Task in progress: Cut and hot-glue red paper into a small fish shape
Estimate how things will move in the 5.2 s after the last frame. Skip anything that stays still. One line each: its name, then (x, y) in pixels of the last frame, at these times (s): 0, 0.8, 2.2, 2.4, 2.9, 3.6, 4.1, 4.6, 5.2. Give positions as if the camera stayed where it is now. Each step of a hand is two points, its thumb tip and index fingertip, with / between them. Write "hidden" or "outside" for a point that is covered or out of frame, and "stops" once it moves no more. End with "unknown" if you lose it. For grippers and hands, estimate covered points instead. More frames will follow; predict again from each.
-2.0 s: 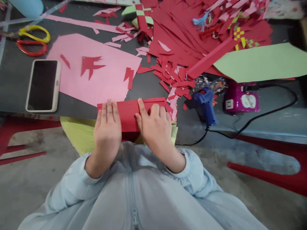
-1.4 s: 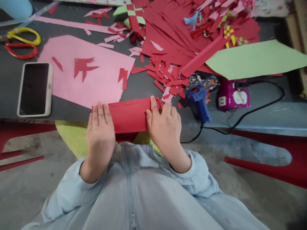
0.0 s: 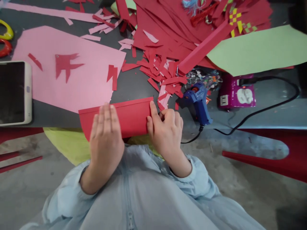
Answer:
red rectangular paper sheet: (118, 119) (120, 122) (122, 123) (123, 122) (122, 122) (117, 122) (117, 118) (107, 166) (116, 167)
left hand: (113, 130)/(113, 106) (116, 129)/(123, 108) (123, 135)/(124, 114) (139, 128)/(140, 108) (132, 124)/(128, 104) (90, 119)/(90, 107) (94, 115)/(92, 115) (63, 163)/(66, 156) (87, 164)/(77, 148)
right hand: (149, 117)/(149, 103) (148, 119)/(149, 102) (149, 120)/(149, 103) (149, 120)/(149, 103) (148, 120)/(148, 103) (146, 116)/(146, 102) (122, 111)/(123, 100) (110, 158)/(104, 130) (112, 162)/(106, 148)

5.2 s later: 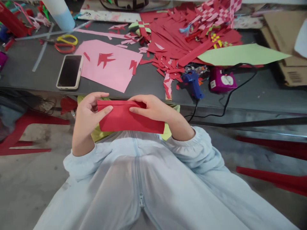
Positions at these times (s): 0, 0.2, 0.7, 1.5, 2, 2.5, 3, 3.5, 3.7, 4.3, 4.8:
red rectangular paper sheet: (131, 117) (135, 119) (139, 127) (134, 120) (136, 126) (135, 127) (140, 132) (143, 136) (141, 137) (135, 115) (136, 113)
left hand: (113, 108)/(109, 96) (116, 105)/(115, 103) (120, 109)/(120, 110) (102, 103)/(104, 112) (103, 103)/(104, 114) (105, 106)/(108, 112) (112, 107)/(110, 119) (120, 111)/(113, 124) (121, 112)/(115, 124) (103, 105)/(106, 109) (110, 109)/(112, 107)
right hand: (130, 108)/(125, 105) (135, 111)/(129, 110) (140, 111)/(148, 119) (163, 101)/(161, 106) (164, 102)/(167, 113) (165, 104)/(163, 110) (165, 106)/(165, 116) (159, 110)/(163, 118) (156, 109)/(161, 119) (162, 98)/(160, 105) (169, 100)/(163, 103)

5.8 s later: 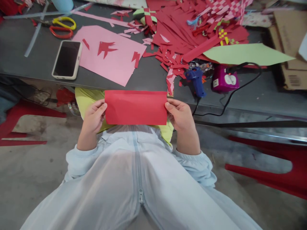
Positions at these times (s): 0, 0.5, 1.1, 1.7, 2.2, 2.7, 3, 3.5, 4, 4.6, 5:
red rectangular paper sheet: (136, 107) (136, 107) (136, 108) (136, 110) (146, 88) (135, 70) (134, 72) stops
left hand: (110, 103)/(111, 102) (110, 104)/(111, 102) (109, 104)/(111, 103) (110, 105)/(110, 102) (107, 88)/(109, 83) (107, 80)/(114, 80) (110, 86)/(116, 84) (114, 97)/(116, 88) (116, 90)/(116, 90) (118, 104)/(121, 89) (117, 105)/(118, 88)
right hand: (164, 103)/(162, 100) (163, 103)/(163, 100) (163, 103)/(162, 100) (163, 105)/(163, 102) (187, 74)/(190, 73) (152, 72)/(147, 76) (129, 85)/(126, 88) (126, 88)/(125, 92) (124, 86)/(125, 90) stops

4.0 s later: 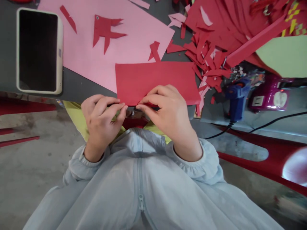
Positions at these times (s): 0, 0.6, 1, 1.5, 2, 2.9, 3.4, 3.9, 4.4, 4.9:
left hand: (126, 107)/(125, 107) (128, 124)/(134, 108) (126, 125)/(130, 106) (124, 125)/(130, 106) (121, 123)/(130, 104) (131, 125)/(139, 105) (131, 123)/(139, 104) (148, 125)/(162, 108) (145, 126)/(157, 108) (134, 127)/(144, 107)
right hand: (138, 104)/(139, 106) (135, 99)/(138, 105) (134, 100)/(140, 105) (134, 99)/(139, 105) (149, 103)/(151, 106) (162, 105)/(160, 108) (162, 100)/(164, 107) stops

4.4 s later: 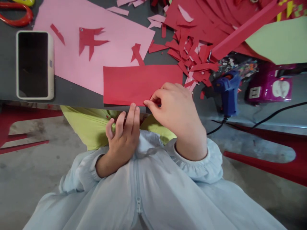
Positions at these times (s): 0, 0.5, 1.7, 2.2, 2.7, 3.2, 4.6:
left hand: (134, 126)/(142, 108) (123, 128)/(127, 107) (129, 123)/(136, 102) (133, 124)/(141, 106) (137, 123)/(142, 107) (137, 122)/(142, 104) (118, 106)/(118, 100)
right hand: (147, 99)/(150, 104) (146, 99)/(151, 105) (146, 100)/(149, 105) (146, 100)/(150, 106) (147, 100)/(150, 106) (151, 102)/(156, 106) (157, 100)/(163, 106)

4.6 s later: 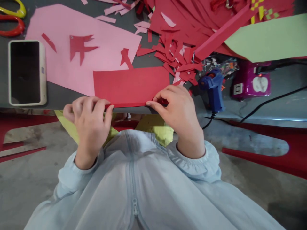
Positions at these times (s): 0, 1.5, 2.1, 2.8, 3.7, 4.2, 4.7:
left hand: (110, 108)/(111, 103) (122, 110)/(127, 99) (142, 125)/(145, 109) (131, 124)/(131, 105) (115, 100)/(107, 107) (115, 101)/(109, 107) (115, 102)/(115, 100)
right hand: (147, 101)/(154, 107) (145, 98)/(154, 104) (147, 97)/(154, 103) (146, 100)/(152, 105) (142, 99)/(149, 105) (142, 100)/(149, 105) (142, 98)/(149, 101)

